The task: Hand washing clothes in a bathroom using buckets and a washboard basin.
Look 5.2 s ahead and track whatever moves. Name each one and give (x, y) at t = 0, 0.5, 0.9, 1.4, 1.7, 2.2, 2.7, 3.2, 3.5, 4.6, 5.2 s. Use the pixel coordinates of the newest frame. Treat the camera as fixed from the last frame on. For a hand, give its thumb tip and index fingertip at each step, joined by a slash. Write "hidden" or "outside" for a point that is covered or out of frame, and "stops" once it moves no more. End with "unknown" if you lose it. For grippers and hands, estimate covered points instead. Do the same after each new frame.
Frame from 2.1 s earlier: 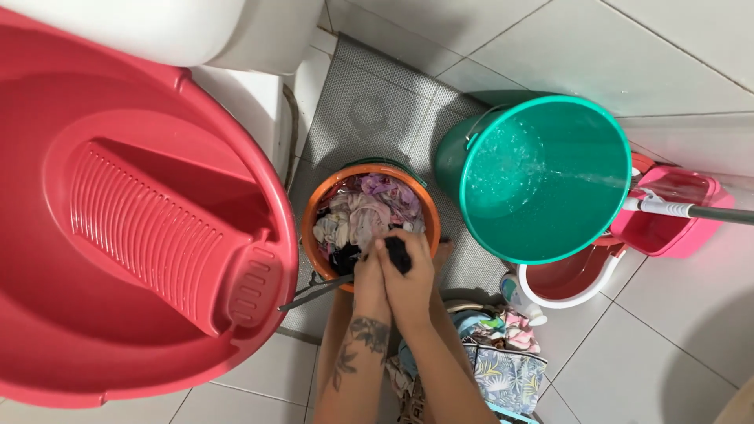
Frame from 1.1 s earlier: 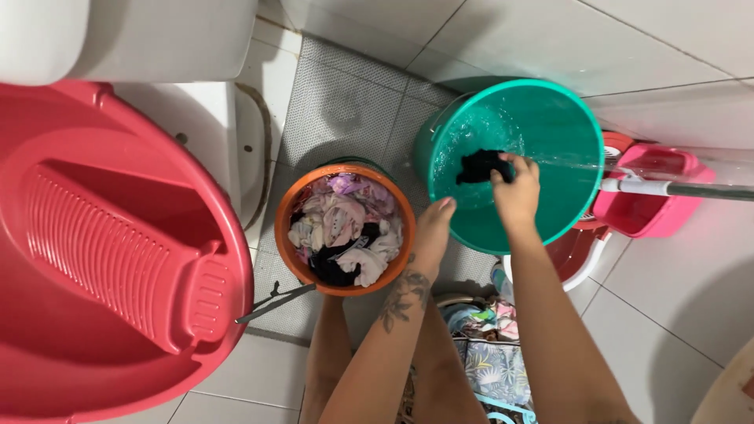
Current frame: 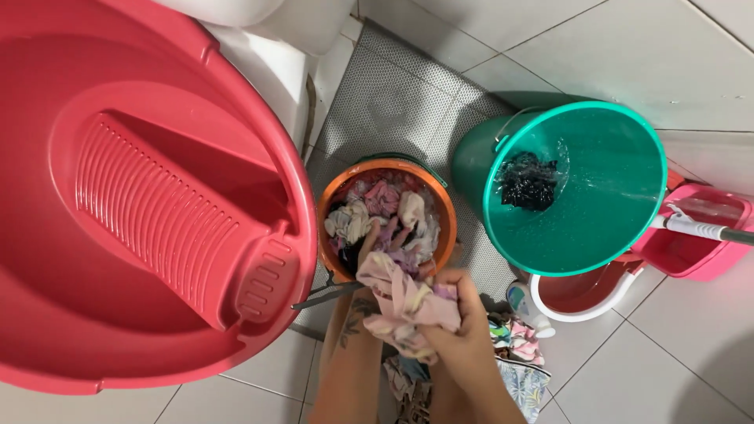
lilac and pale pink garment: (406, 300) (407, 253) (404, 244) (569, 198) (538, 168) (538, 168) (538, 168) (538, 168) (538, 168) (538, 168) hidden
pink and white garment: (382, 198) (382, 198) (382, 198) (382, 198) (382, 198) (385, 202) (397, 274) (413, 259) (411, 254) (531, 190) (531, 190)
long black garment: (351, 253) (351, 253) (351, 253) (351, 253) (351, 253) (351, 253) (351, 253) (351, 253) (351, 253) (351, 253) (370, 270)
left hand: (373, 226)/(403, 218) (367, 217)/(403, 225) (382, 226)/(393, 229) (530, 212)/(517, 211) (443, 222)/(449, 218) (373, 234)/(377, 230) (361, 236)/(384, 246) (393, 224)/(428, 219) (386, 228)/(404, 221) (445, 246)/(447, 239) (362, 269)/(362, 265)
right hand: (422, 325)/(433, 284) (387, 254)/(407, 242) (393, 241)/(403, 239) (570, 194)/(581, 196) (482, 193)/(476, 190) (393, 218)/(399, 200) (406, 326)/(406, 312) (397, 253)/(424, 233) (399, 243)/(412, 238) (500, 204)/(488, 199) (383, 266)/(394, 259)

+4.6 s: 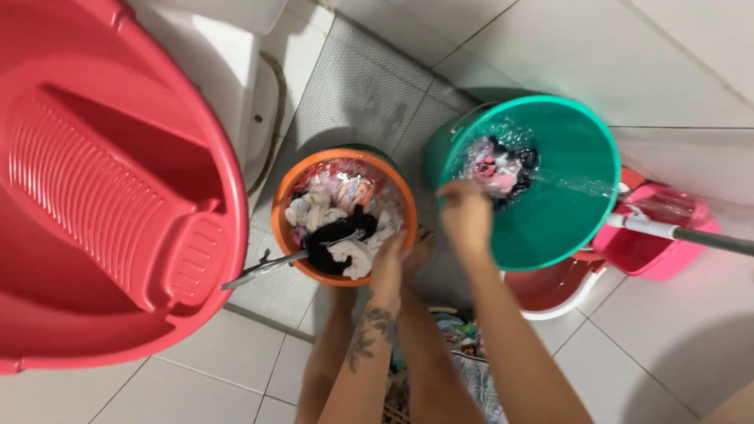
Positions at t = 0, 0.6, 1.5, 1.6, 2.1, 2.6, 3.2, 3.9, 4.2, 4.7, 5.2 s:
long black garment: (338, 236) (319, 256) (351, 234) (357, 226) (361, 225) (509, 182) (473, 165) stops
white printed garment: (359, 251) (359, 251) (359, 251) (359, 251) (359, 251) (359, 251) (358, 249) (352, 253) (343, 241) (341, 284) (349, 253)
left hand: (400, 240)/(406, 233) (315, 261)/(320, 258) (334, 215)/(335, 207) (338, 212)/(344, 204) (338, 216)/(346, 219) (462, 216)/(449, 210) (328, 261)/(333, 257) (339, 228)/(369, 222) (327, 233)/(356, 224) (323, 247)/(345, 235) (317, 240)/(339, 228)
right hand: (455, 199)/(444, 193) (329, 256)/(340, 249) (367, 215)/(366, 205) (345, 223)/(357, 211) (342, 220)/(349, 216) (520, 170)/(532, 174) (354, 230)/(376, 213) (334, 279)/(360, 246) (326, 268)/(342, 266) (335, 293)/(342, 291) (355, 252)/(361, 242)

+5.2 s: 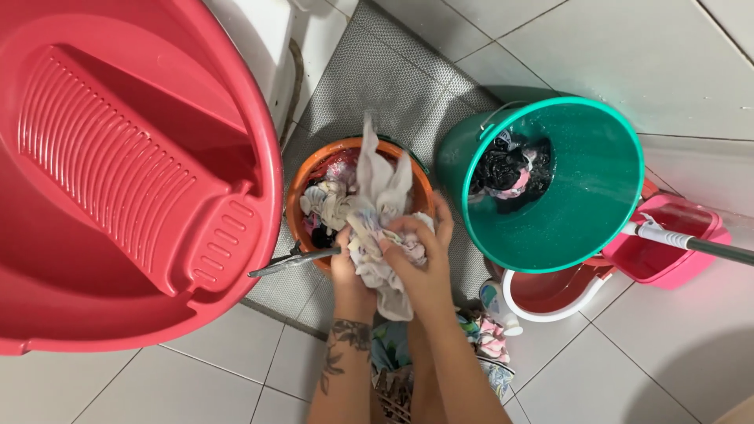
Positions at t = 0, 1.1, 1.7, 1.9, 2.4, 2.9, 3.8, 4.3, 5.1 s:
white printed garment: (383, 241) (359, 234) (542, 190) (524, 173) (507, 189) stops
cream and orange clothes bunch: (329, 203) (329, 203) (329, 203) (329, 203) (338, 206) (358, 222) (369, 217) (467, 212) (524, 164)
left hand: (341, 226)/(362, 216) (333, 226)/(349, 217) (534, 208)/(524, 203) (486, 220)/(486, 215) (339, 247)/(350, 241) (323, 234)/(328, 231) (347, 214)/(363, 209) (464, 195)/(442, 187) (384, 222)/(387, 218)
right hand: (389, 241)/(397, 230) (351, 246)/(366, 228) (576, 181)/(577, 177) (541, 190)/(551, 185) (348, 207)/(365, 173) (366, 248)/(377, 248) (361, 228)/(374, 225) (489, 206)/(496, 206) (389, 203)/(384, 190)

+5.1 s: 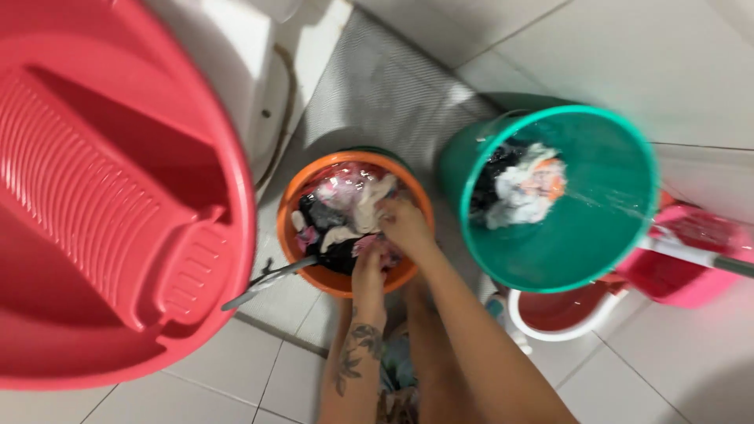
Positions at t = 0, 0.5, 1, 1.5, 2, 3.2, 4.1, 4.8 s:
red and cream clothes bunch: (375, 203) (361, 217) (327, 292) (346, 242) (369, 234) (487, 198) stops
left hand: (377, 243)/(381, 237) (335, 259)/(342, 253) (310, 234)/(331, 227) (333, 231)/(349, 223) (350, 223)/(370, 224) (337, 276)/(341, 270) (356, 250)/(362, 228) (344, 250)/(338, 230)
right hand: (383, 221)/(378, 207) (369, 227)/(369, 212) (344, 325)/(357, 298) (339, 243)/(357, 238) (370, 232)/(380, 229) (359, 244)/(369, 215) (369, 250)/(389, 222) (343, 258)/(362, 232)

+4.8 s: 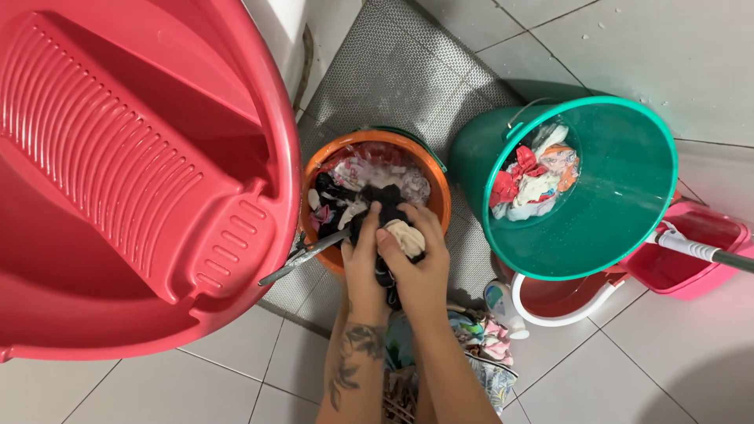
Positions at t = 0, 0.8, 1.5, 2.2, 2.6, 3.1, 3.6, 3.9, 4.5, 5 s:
black and cream clothes bunch: (396, 236) (403, 242) (566, 179) (545, 185) stops
pink and grey printed clothes bunch: hidden hidden (406, 228) (404, 211) (393, 263) (393, 235) (455, 236) (571, 181) (535, 151) (535, 151)
cream and pale pink garment: hidden hidden (382, 196) (382, 196) (382, 196) (382, 196) (382, 196) (382, 196) (375, 202) (393, 258)
left hand: (379, 229)/(370, 210) (364, 218)/(364, 212) (548, 230)/(535, 225) (343, 260)/(348, 254) (355, 229)/(385, 219) (360, 221)/(367, 212) (442, 218)/(439, 217) (449, 228)/(446, 224) (345, 241)/(348, 238) (361, 214)/(385, 207)
right hand: (383, 237)/(400, 212) (405, 229)/(404, 235) (572, 188)/(597, 180) (401, 209)/(424, 180) (420, 259)/(413, 236) (378, 223)/(388, 229) (459, 220)/(460, 222) (570, 175)/(587, 177) (378, 196)/(395, 178) (401, 271)/(406, 250)

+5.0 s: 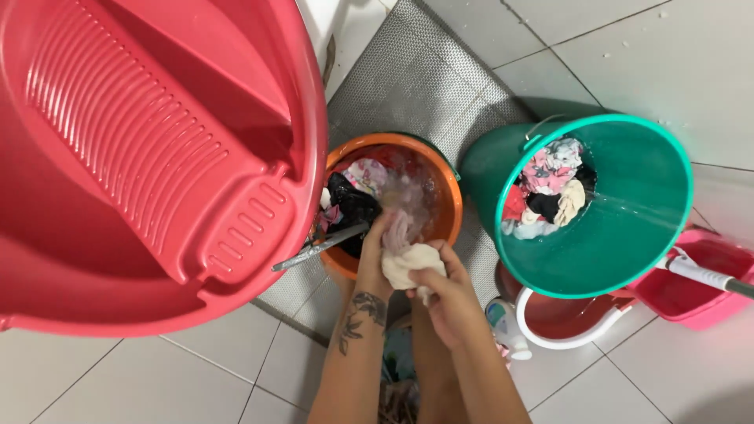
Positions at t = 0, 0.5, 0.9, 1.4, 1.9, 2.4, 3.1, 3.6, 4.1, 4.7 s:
cream and pale pink garment: (409, 257) (408, 220) (398, 217) (490, 205) (536, 210) stops
floral white and red clothes bunch: (366, 174) (366, 174) (366, 174) (366, 174) (366, 174) (374, 167) (404, 265) (402, 250) (375, 285) (587, 208)
left hand: (378, 211)/(401, 207) (407, 213)/(401, 213) (364, 213)/(378, 212) (428, 203)/(425, 199) (412, 216)/(396, 207) (366, 238)/(367, 235) (358, 241)/(376, 234) (393, 233)/(379, 216) (362, 238)/(380, 233) (552, 226)/(524, 220)
right hand: (416, 271)/(422, 250) (408, 218)/(404, 209) (389, 222)/(388, 225) (488, 199)/(507, 203) (491, 174)/(486, 164) (373, 181)/(385, 156) (422, 274)/(434, 244) (403, 247)/(403, 243) (361, 282)/(372, 270) (586, 204)/(608, 198)

